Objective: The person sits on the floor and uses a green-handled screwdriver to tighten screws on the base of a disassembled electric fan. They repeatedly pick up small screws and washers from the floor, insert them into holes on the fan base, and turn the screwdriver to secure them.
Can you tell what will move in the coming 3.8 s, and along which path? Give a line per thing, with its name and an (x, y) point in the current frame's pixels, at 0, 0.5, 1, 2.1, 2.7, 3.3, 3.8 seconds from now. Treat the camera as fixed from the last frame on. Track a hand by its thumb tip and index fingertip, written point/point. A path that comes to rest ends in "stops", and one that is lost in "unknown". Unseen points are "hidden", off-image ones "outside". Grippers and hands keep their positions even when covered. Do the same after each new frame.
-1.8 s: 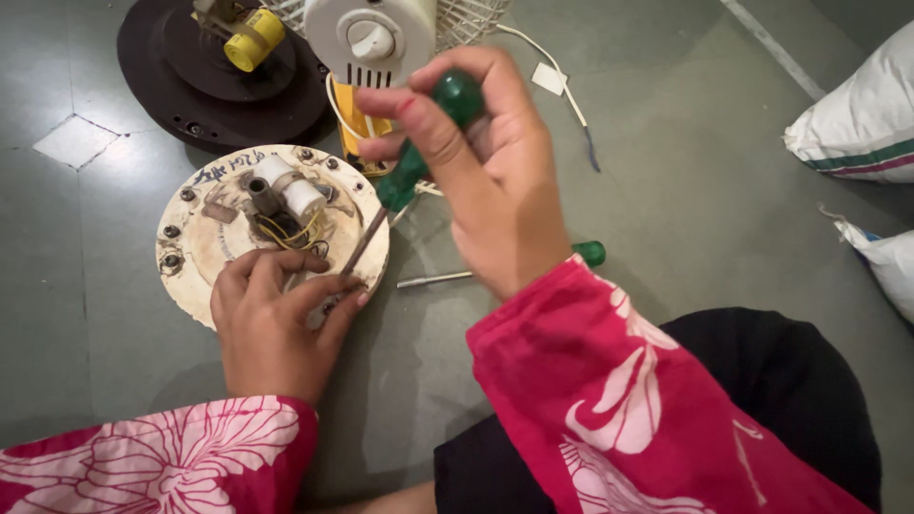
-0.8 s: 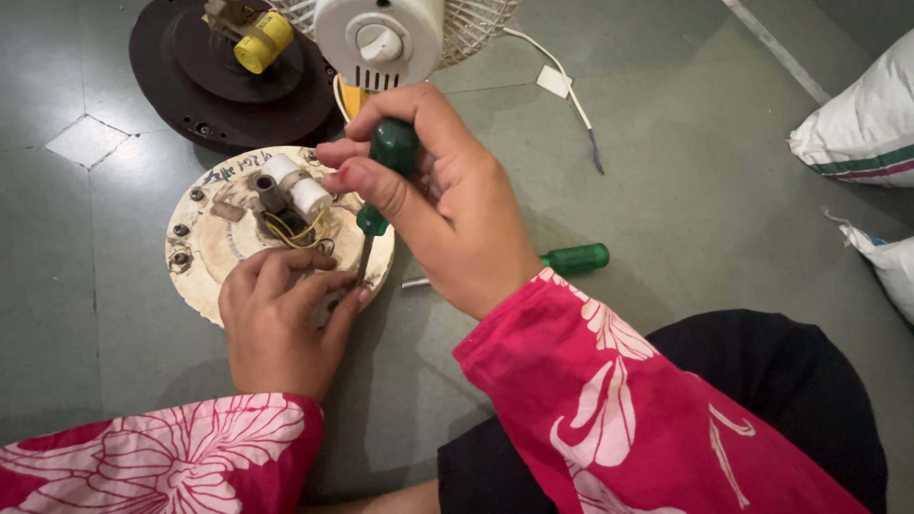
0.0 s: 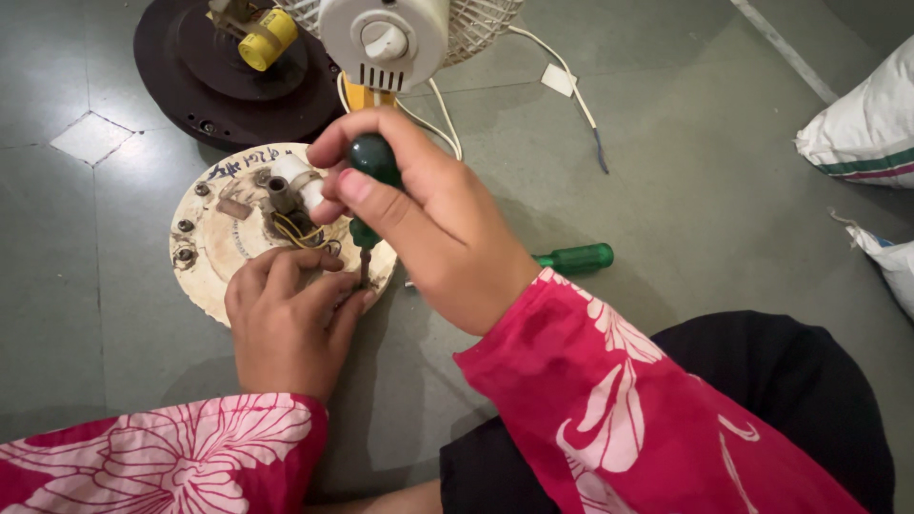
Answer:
green-handled screwdriver: (367, 218) (379, 223) (359, 225) (384, 212) (368, 214) (390, 209) (398, 206)
right hand: (347, 179)/(325, 159) (391, 147)/(374, 191) (350, 182)/(318, 185) (369, 195)/(377, 148) (357, 232)/(337, 169) (367, 214)/(378, 137) (352, 221)/(416, 161)

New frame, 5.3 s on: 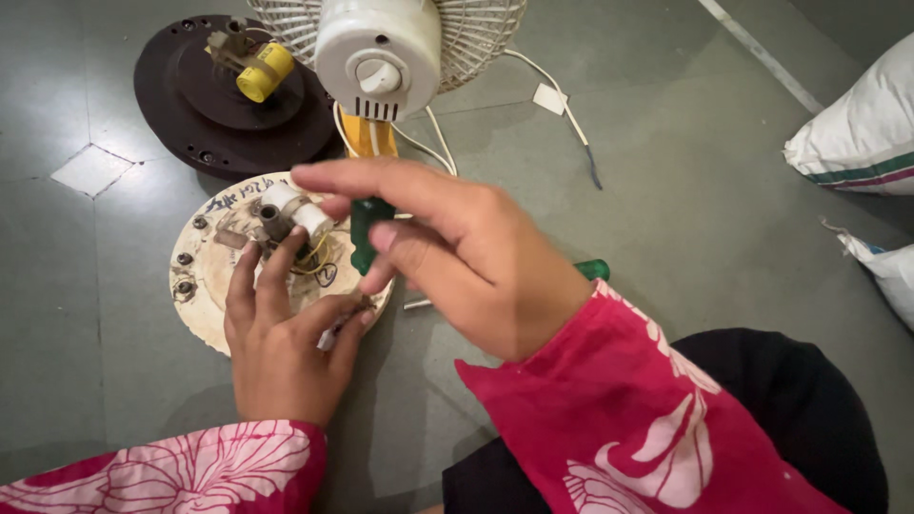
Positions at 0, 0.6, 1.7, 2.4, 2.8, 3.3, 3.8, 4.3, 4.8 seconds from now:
green-handled screwdriver: (367, 243) (392, 241) (360, 241) (387, 242) (370, 239) (360, 241) (359, 240) (373, 238) (369, 249)
right hand: (396, 240)/(324, 181) (328, 243)/(402, 209) (323, 249)/(335, 178) (370, 248)/(388, 194) (355, 241)/(346, 183) (331, 260)/(343, 206) (333, 259)/(336, 210) (342, 255)/(362, 213) (337, 265)/(350, 222)

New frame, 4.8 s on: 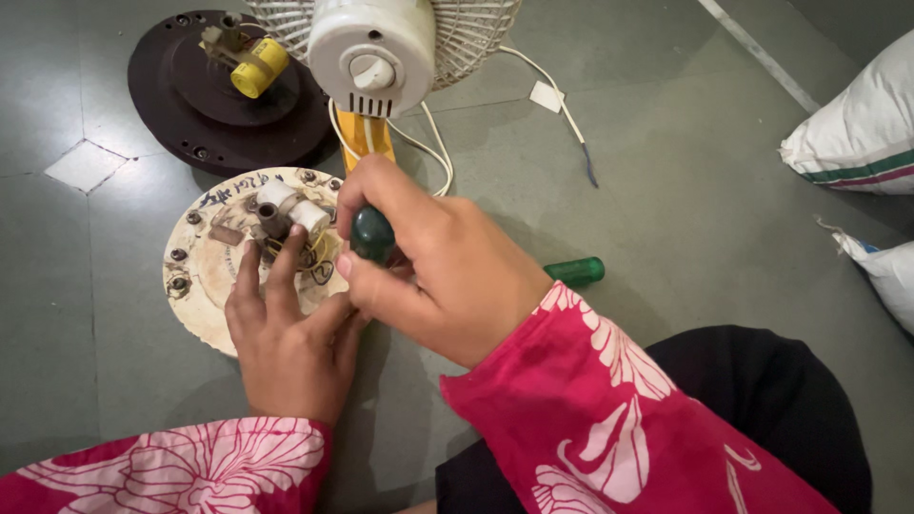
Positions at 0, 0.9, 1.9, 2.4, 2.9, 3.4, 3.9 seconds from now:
green-handled screwdriver: (371, 246) (382, 240) (389, 240) (407, 255) (410, 280) (409, 272) (405, 242)
right hand: (340, 260)/(352, 219) (350, 265)/(351, 244) (355, 258)/(359, 240) (386, 291)/(367, 274) (374, 311)/(372, 286) (368, 316)/(380, 281) (363, 269)/(354, 174)

